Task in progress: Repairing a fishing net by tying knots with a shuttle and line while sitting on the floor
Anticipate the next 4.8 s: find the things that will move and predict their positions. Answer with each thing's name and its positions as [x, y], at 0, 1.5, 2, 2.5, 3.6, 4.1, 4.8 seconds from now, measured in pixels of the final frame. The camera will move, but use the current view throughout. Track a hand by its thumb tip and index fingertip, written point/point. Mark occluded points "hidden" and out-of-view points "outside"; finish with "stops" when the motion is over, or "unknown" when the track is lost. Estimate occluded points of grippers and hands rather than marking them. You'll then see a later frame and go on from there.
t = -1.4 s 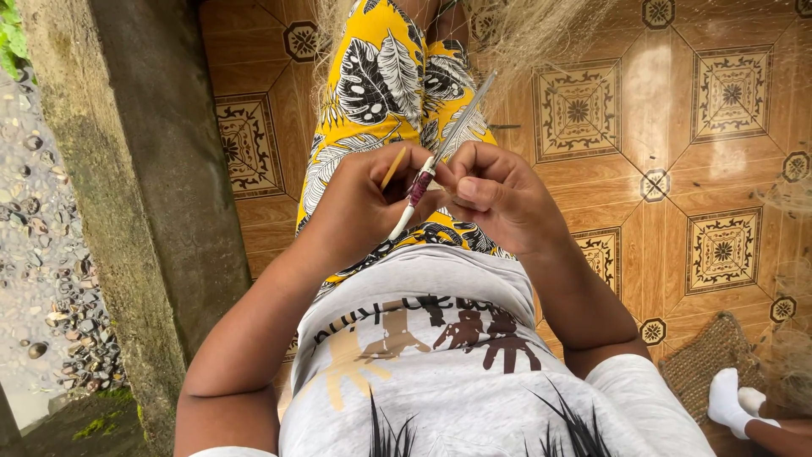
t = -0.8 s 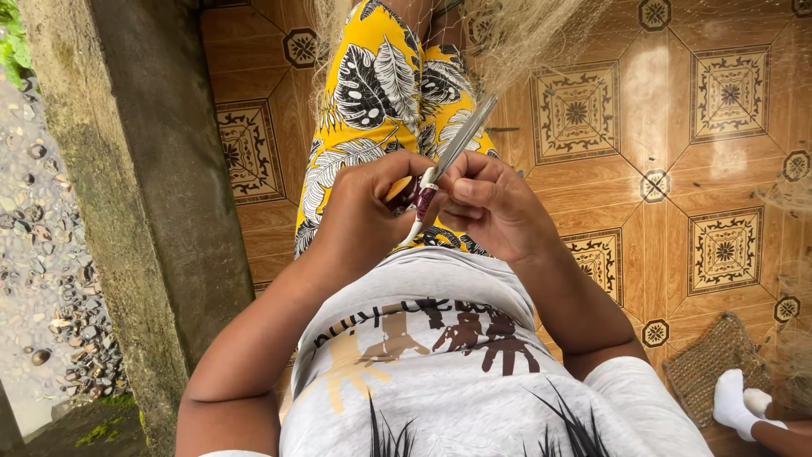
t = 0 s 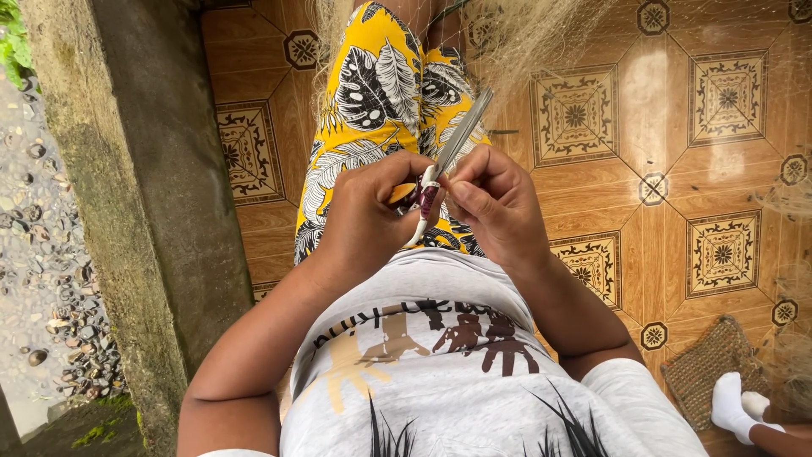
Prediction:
scissors with white and maroon handles: [434, 178] [422, 177] [440, 205] [442, 204] [442, 207] [442, 209] [408, 253]
wooden netting shuttle: [403, 193] [397, 201] [380, 227] [380, 227] [385, 227] [385, 227] [342, 257]
pale nylon fishing net: [527, 44] [551, 10] [548, 8] [545, 7] [543, 12] [543, 14] [554, 16]
left hand: [440, 195]/[439, 183] [418, 196]/[416, 170] [419, 226]/[420, 199] [421, 224]/[421, 202] [426, 226]/[423, 214] [425, 229]/[423, 215] [375, 275]/[383, 247]
right hand: [456, 188]/[458, 188] [483, 166]/[483, 164] [491, 183]/[494, 180] [476, 191]/[485, 186] [477, 192]/[485, 183] [479, 193]/[488, 184] [503, 165]/[506, 157]

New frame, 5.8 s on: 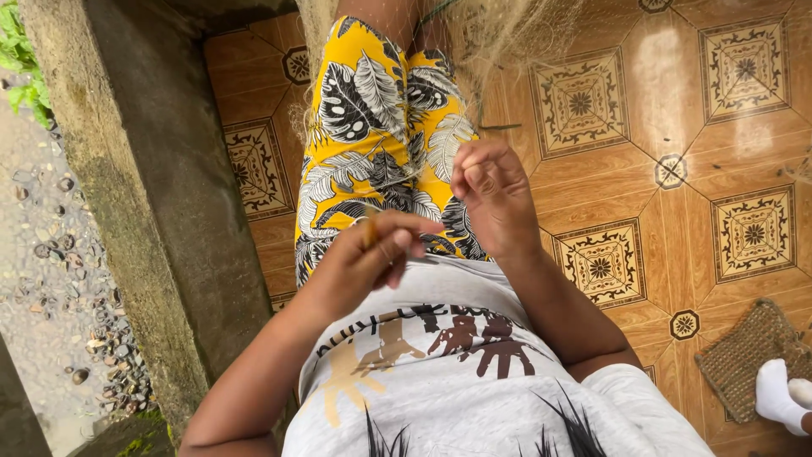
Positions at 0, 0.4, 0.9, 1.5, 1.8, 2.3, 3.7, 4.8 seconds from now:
wooden netting shuttle: [369, 236] [391, 205] [322, 221] [305, 238] [312, 234] [318, 220] [312, 209] [311, 193]
pale nylon fishing net: [507, 36] [529, 38] [513, 64] [497, 65] [496, 65] [497, 66] [490, 61] [502, 60]
left hand: [407, 235]/[435, 226] [402, 190]/[404, 157] [339, 210]/[323, 178] [309, 223]/[271, 179] [322, 220]/[304, 171] [331, 202]/[311, 151] [338, 196]/[325, 139] [334, 180]/[329, 122]
right hand: [469, 170]/[470, 166] [486, 160]/[485, 155] [447, 177]/[439, 176] [496, 170]/[476, 154] [494, 166]/[488, 164] [463, 169]/[470, 138] [461, 155]/[461, 155] [407, 185]/[404, 173]

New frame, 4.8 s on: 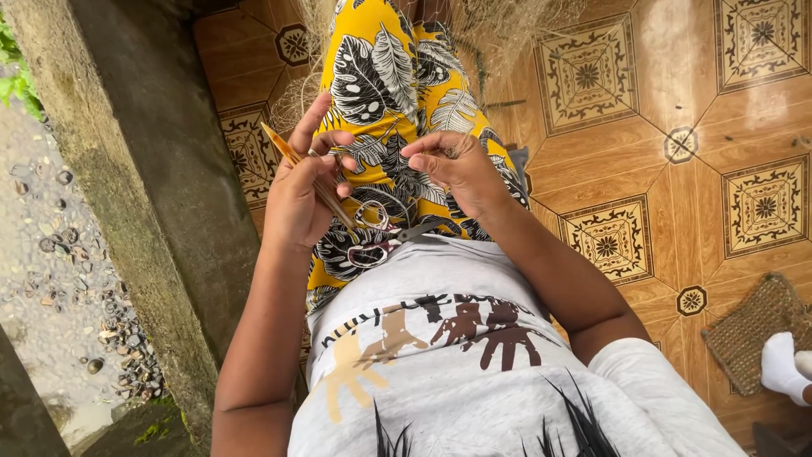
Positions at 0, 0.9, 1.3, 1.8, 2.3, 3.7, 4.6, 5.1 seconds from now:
wooden netting shuttle: [308, 176] [292, 231] [301, 230] [381, 200] [407, 194] [484, 260] [369, 230] [409, 246]
pale nylon fishing net: [507, 23] [505, 32] [511, 32] [524, 14] [540, 6] [516, 9] [488, 11] [483, 23]
left hand: [332, 162]/[324, 100] [310, 234]/[329, 183] [361, 216]/[359, 184] [394, 194]/[409, 188] [416, 192]/[426, 189] [508, 278]/[518, 265] [390, 241]/[398, 232] [413, 244]/[415, 236]
right hand: [409, 164]/[405, 152] [462, 158]/[456, 152] [448, 176]/[446, 171] [434, 192]/[434, 186] [441, 202]/[441, 197] [436, 199]/[430, 194] [428, 196]/[426, 192] [422, 209]/[417, 206]

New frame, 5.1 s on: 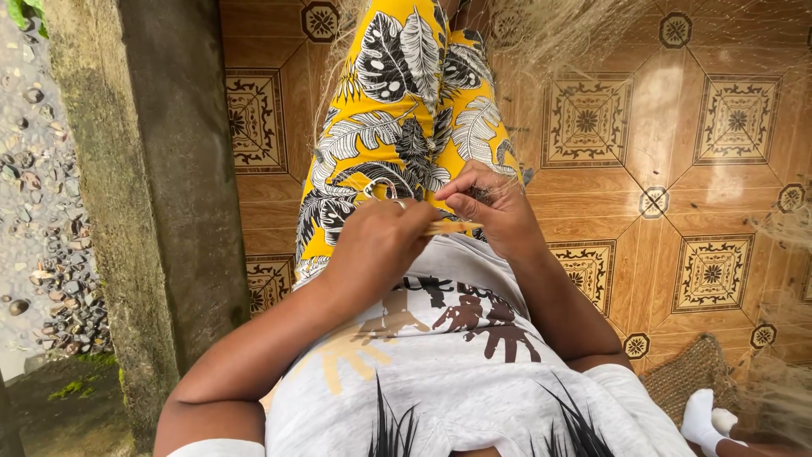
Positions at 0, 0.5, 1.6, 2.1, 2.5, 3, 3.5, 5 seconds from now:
wooden netting shuttle: [425, 228] [435, 238] [432, 233] [439, 251] [435, 250] [436, 279] [417, 241] [299, 202]
pale nylon fishing net: [548, 32] [551, 37] [552, 40] [548, 43] [551, 40] [560, 39] [565, 39] [584, 22]
left hand: [429, 228]/[434, 220] [441, 229]/[452, 222] [433, 231]/[447, 221] [450, 245]/[462, 237] [448, 241]/[450, 240] [467, 278]/[469, 272] [417, 243]/[424, 230] [331, 193]/[333, 195]
right hand: [447, 195]/[440, 192] [459, 191]/[448, 190] [466, 189]/[459, 190] [461, 209]/[458, 213] [470, 217]/[464, 219] [471, 191]/[463, 200] [473, 188]/[461, 196] [464, 181]/[453, 184]

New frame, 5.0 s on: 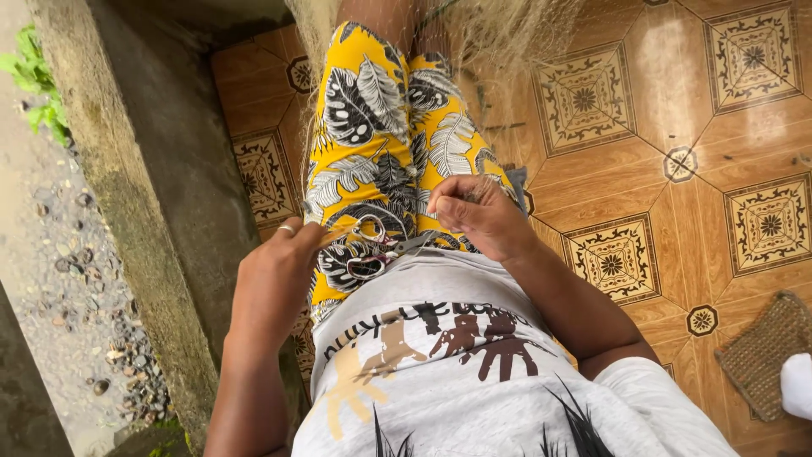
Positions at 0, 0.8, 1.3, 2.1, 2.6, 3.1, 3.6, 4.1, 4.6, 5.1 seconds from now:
wooden netting shuttle: [289, 258] [358, 241] [391, 216] [392, 215] [394, 208] [394, 219] [396, 234] stops
pale nylon fishing net: [507, 34] [500, 47] [500, 49] [497, 50] [500, 49] [500, 46] [493, 57] [493, 62] [496, 61] [488, 68]
left hand: [317, 243]/[320, 244] [416, 227]/[409, 211] [424, 215]/[422, 215] [423, 214]/[420, 203] [426, 211]/[423, 200] [412, 212]/[425, 205] [409, 210]/[425, 211] [409, 210]/[422, 205] [413, 220]/[423, 210] [411, 211]/[426, 211]

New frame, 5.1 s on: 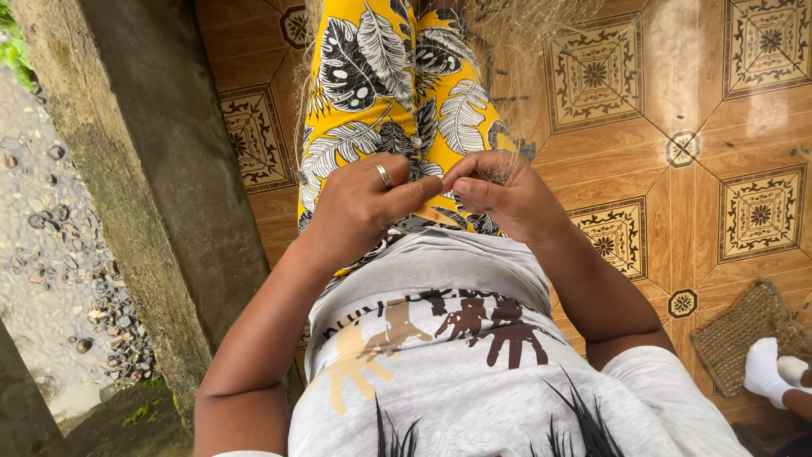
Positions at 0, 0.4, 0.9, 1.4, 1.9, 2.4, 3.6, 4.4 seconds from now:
wooden netting shuttle: [403, 204] [412, 195] [418, 190] [418, 191] [420, 191] [405, 200] [432, 259] [434, 258]
pale nylon fishing net: [520, 25] [513, 39] [510, 48] [508, 48] [507, 47] [506, 48] [506, 49] [517, 28]
left hand: [425, 187]/[441, 187] [423, 179]/[440, 177] [432, 170]/[440, 167] [434, 173]/[444, 167] [437, 185]/[449, 161] [420, 202]/[422, 196] [437, 244]/[449, 239] [438, 244]/[446, 230]
right hand: [457, 187]/[444, 184] [457, 185]/[443, 182] [452, 180]/[442, 176] [446, 201]/[443, 184] [452, 178]/[451, 175] [446, 190]/[447, 189] [454, 225]/[449, 220] [461, 218]/[456, 219]

